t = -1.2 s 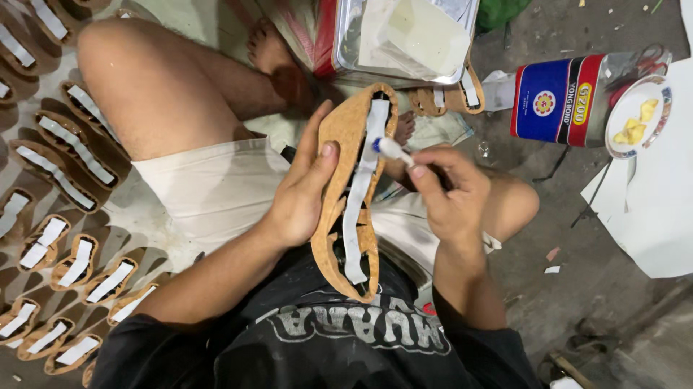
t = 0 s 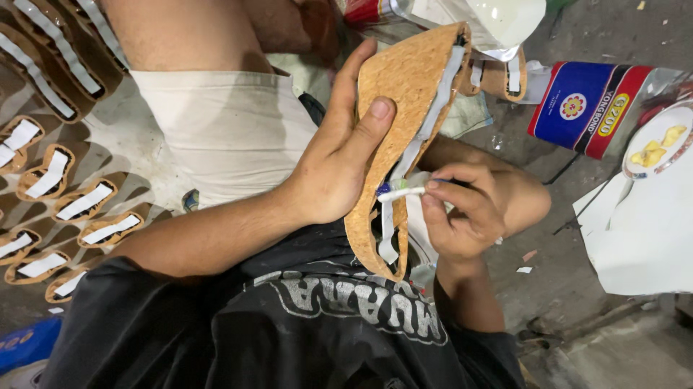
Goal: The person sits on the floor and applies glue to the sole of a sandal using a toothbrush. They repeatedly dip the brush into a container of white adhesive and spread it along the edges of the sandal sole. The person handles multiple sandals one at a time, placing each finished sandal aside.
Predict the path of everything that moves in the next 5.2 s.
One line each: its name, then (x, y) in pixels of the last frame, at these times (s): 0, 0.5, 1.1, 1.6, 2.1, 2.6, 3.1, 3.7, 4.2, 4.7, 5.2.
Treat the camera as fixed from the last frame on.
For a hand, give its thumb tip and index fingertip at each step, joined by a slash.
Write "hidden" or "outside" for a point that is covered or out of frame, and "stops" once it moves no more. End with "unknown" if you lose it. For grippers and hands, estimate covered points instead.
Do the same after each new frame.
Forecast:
cork wedge sandal sole with white strip: (403, 151) (404, 157) (381, 86) (385, 67) (439, 86) (457, 85) (456, 86) (437, 89) (429, 89) (412, 91) (412, 93)
white and blue toothbrush: (420, 190) (427, 175) (583, 71) (572, 89) (417, 151) (433, 151) (424, 164) (422, 203) (425, 190) (435, 201) (428, 159)
left hand: (385, 106)/(370, 45) (386, 107)/(378, 51) (352, 52)/(397, 82) (339, 55)/(381, 53) (384, 91)/(402, 38) (392, 102)/(407, 48) (396, 99)/(410, 48) (382, 85)/(399, 38) (376, 85)/(393, 39) (359, 71)/(390, 33) (353, 93)/(369, 23)
right hand: (425, 189)/(435, 184) (439, 174)/(448, 168) (566, 59)/(574, 53) (567, 94)/(570, 88) (428, 159)/(435, 151) (441, 157)/(451, 149) (434, 168)/(444, 161) (427, 194)/(435, 185) (435, 184)/(443, 177) (439, 189)/(448, 182) (444, 161)/(450, 155)

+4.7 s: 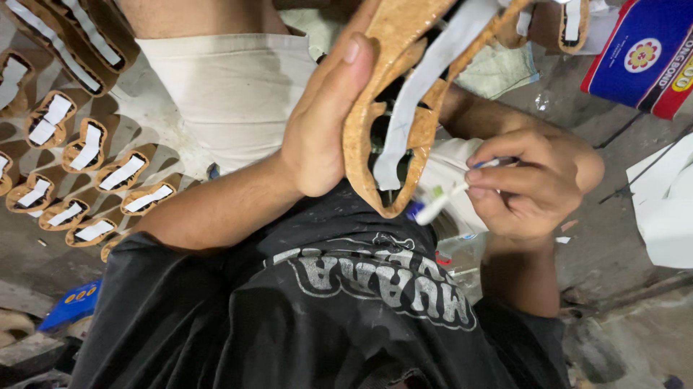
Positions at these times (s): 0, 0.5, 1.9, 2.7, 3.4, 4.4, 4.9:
cork wedge sandal sole with white strip: (424, 67) (423, 70) outside outside outside hidden hidden
white and blue toothbrush: (455, 189) (449, 142) (478, 149) (453, 89) (442, 62) (642, 191) (634, 183)
left hand: (359, 48)/outside (348, 76)/outside (301, 44)/outside outside outside outside unknown
right hand: (461, 176)/(471, 169) (467, 144)/(474, 137) (413, 131)/(545, 60) (377, 109)/(386, 100) (416, 101)/(422, 84) (624, 156)/(609, 173) (610, 157)/(606, 173)

